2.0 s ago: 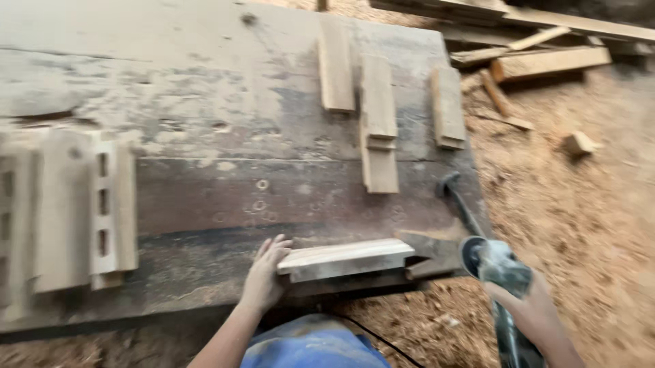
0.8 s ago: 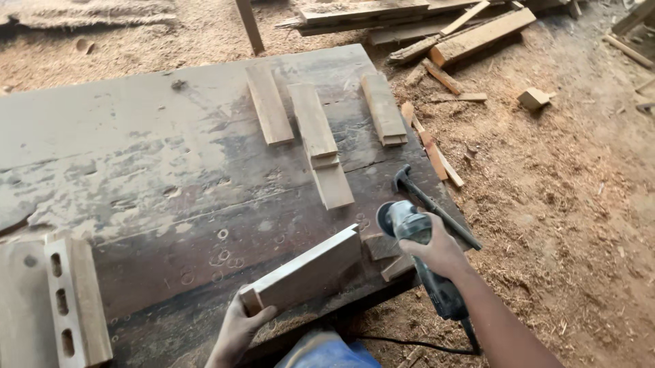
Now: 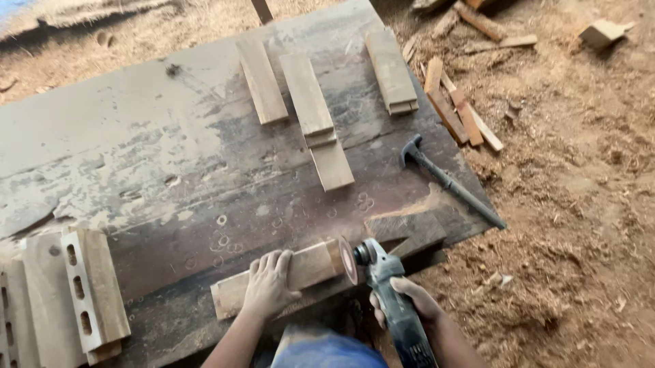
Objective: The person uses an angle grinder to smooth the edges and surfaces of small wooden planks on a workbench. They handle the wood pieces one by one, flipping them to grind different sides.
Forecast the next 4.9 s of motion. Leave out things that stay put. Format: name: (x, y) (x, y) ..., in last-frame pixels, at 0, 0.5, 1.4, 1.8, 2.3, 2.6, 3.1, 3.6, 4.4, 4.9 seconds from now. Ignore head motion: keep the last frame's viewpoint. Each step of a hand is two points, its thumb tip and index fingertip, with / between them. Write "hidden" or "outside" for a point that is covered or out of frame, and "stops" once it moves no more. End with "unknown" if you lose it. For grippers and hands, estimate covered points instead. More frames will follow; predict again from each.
angle grinder: (393, 296) (374, 288) (411, 305) (377, 287) (375, 287) (374, 286) (373, 287) (377, 282) (410, 290) (399, 299)
slotted wooden plank with tenons: (278, 278) (275, 276) (274, 290) (273, 295) (276, 293) (275, 293) (274, 293) (273, 293) (264, 280) (266, 283)
left hand: (298, 292)/(289, 246) (299, 293)/(288, 248) (312, 294)/(298, 262) (319, 297)/(303, 269) (319, 295)/(305, 268) (320, 297)/(306, 269) (318, 295)/(306, 267) (319, 294)/(306, 270) (296, 268)/(301, 251) (296, 285)/(307, 250)
right hand: (394, 278)/(374, 284) (371, 270)/(358, 273) (402, 316)/(403, 283) (360, 309)/(390, 256) (358, 307)/(386, 253) (357, 307)/(384, 252) (359, 306)/(385, 252) (362, 303)/(391, 249) (387, 302)/(426, 258) (378, 320)/(414, 270)

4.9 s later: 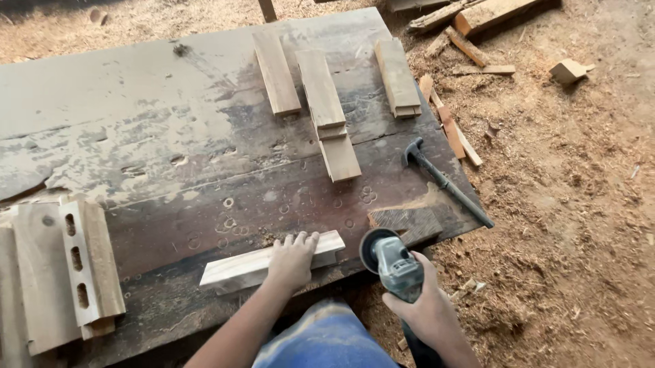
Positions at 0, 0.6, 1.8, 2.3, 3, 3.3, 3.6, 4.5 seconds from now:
angle grinder: (403, 280) (385, 278) (384, 281) (398, 276) (411, 278) (389, 278) (383, 274) (383, 275)
slotted wooden plank with tenons: (272, 264) (282, 272) (282, 272) (286, 271) (288, 263) (282, 274) stops
left hand: (302, 267)/(313, 235) (310, 272)/(324, 236) (311, 270)/(326, 237) (312, 269)/(326, 236) (336, 267)/(319, 231) (326, 278)/(322, 249) (329, 281)/(321, 246) (330, 283)/(322, 250)
right hand: (384, 297)/(417, 255) (371, 298)/(397, 247) (372, 302)/(397, 250) (381, 295)/(410, 248) (390, 292)/(425, 256) (374, 297)/(402, 248) (369, 296)/(397, 247) (371, 296)/(396, 246)

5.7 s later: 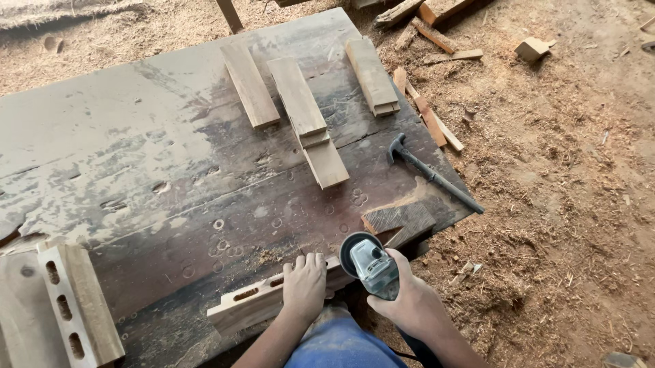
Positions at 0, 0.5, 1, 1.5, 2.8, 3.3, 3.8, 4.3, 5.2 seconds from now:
angle grinder: (382, 279) (387, 279) (391, 280) (396, 282) (380, 278) (387, 272) (388, 272) (432, 265) (390, 277)
slotted wooden plank with tenons: (278, 293) (279, 292) (278, 295) (280, 300) (281, 299) (282, 297) (282, 299) (268, 250) (266, 281)
left hand: (326, 290)/(317, 262) (331, 294)/(318, 264) (329, 290)/(317, 262) (316, 278)/(313, 249) (318, 282)/(314, 250) (317, 279)/(315, 249) (316, 281)/(314, 250) (275, 236)/(246, 217) (297, 274)/(298, 254)
right hand: (369, 301)/(390, 247) (377, 301)/(397, 247) (379, 302)/(401, 251) (383, 304)/(408, 253) (374, 299)/(386, 245) (378, 294)/(394, 242) (380, 295)/(395, 244) (412, 277)/(444, 238) (372, 295)/(401, 249)

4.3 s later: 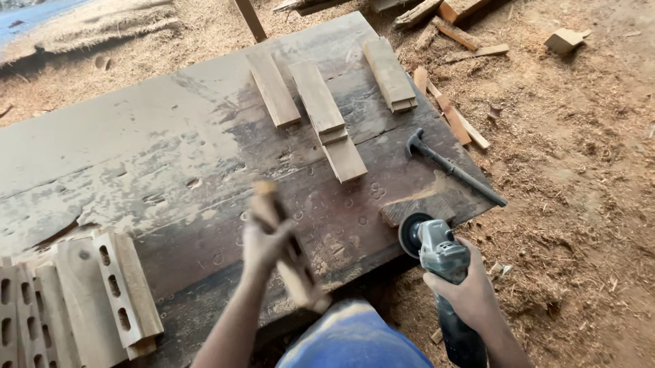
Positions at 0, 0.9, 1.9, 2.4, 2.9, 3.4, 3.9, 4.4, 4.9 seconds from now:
angle grinder: (446, 266) (403, 276) (379, 270) (378, 270) (376, 266) (377, 267) (390, 262) (378, 266) (408, 267)
slotted wooden plank with tenons: (287, 247) (285, 279) (292, 291) (292, 291) (291, 291) (291, 291) (290, 287) (291, 289) (289, 294)
left hand: (293, 234)/(267, 217) (314, 273)/(315, 254) (331, 290)/(318, 268) (329, 292)/(318, 267) (331, 291)/(318, 269) (330, 292)/(318, 268) (330, 291)/(318, 267) (330, 291)/(317, 267) (322, 280)/(321, 263)
right hand: (425, 276)/(459, 240) (385, 292)/(415, 249) (368, 291)/(389, 240) (368, 291)/(387, 239) (366, 287)/(383, 236) (368, 286)/(384, 235) (376, 283)/(399, 236) (367, 287)/(386, 237) (392, 284)/(420, 239)

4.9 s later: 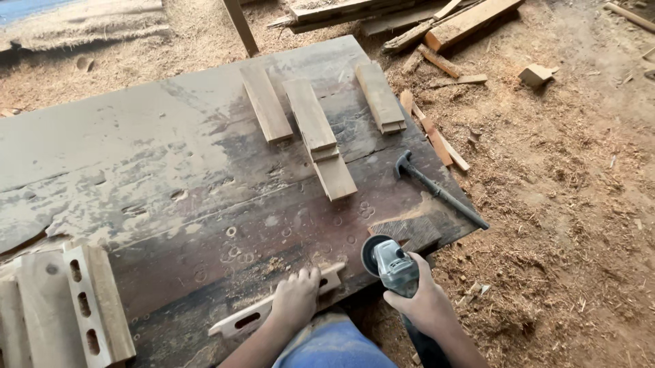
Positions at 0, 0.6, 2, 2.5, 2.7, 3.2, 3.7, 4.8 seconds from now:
angle grinder: (400, 278) (379, 288) (384, 290) (387, 289) (402, 280) (392, 282) (371, 282) (371, 283)
left hand: (312, 290)/(312, 272) (318, 301)/(314, 263) (317, 301)/(317, 265) (316, 296)/(318, 264) (313, 291)/(318, 259) (323, 292)/(305, 258) (324, 304)/(309, 267) (326, 305)/(311, 266)
right hand: (385, 295)/(412, 250) (370, 312)/(387, 256) (378, 312)/(391, 259) (378, 310)/(397, 258) (390, 302)/(414, 256) (378, 305)/(403, 258) (362, 306)/(380, 252) (363, 305)/(379, 251)

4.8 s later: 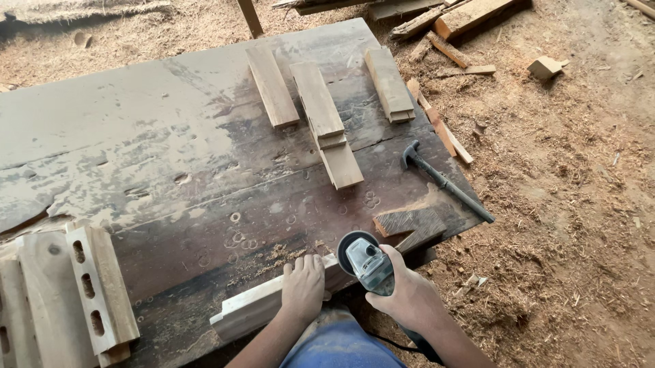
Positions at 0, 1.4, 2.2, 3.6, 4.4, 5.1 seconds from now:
angle grinder: (377, 277) (379, 274) (403, 272) (384, 282) (390, 281) (403, 297)
slotted wooden plank with tenons: (280, 296) (280, 296) (281, 303) (288, 304) (289, 300) (286, 276)
left hand: (329, 297)/(314, 257) (329, 295)/(314, 256) (313, 285)/(316, 261) (321, 287)/(317, 256) (319, 286)/(318, 255) (314, 283)/(310, 234)
right hand: (369, 299)/(386, 245) (370, 297)/(388, 245) (388, 290)/(414, 244) (378, 304)/(392, 251) (381, 303)/(395, 251) (405, 286)/(385, 281)

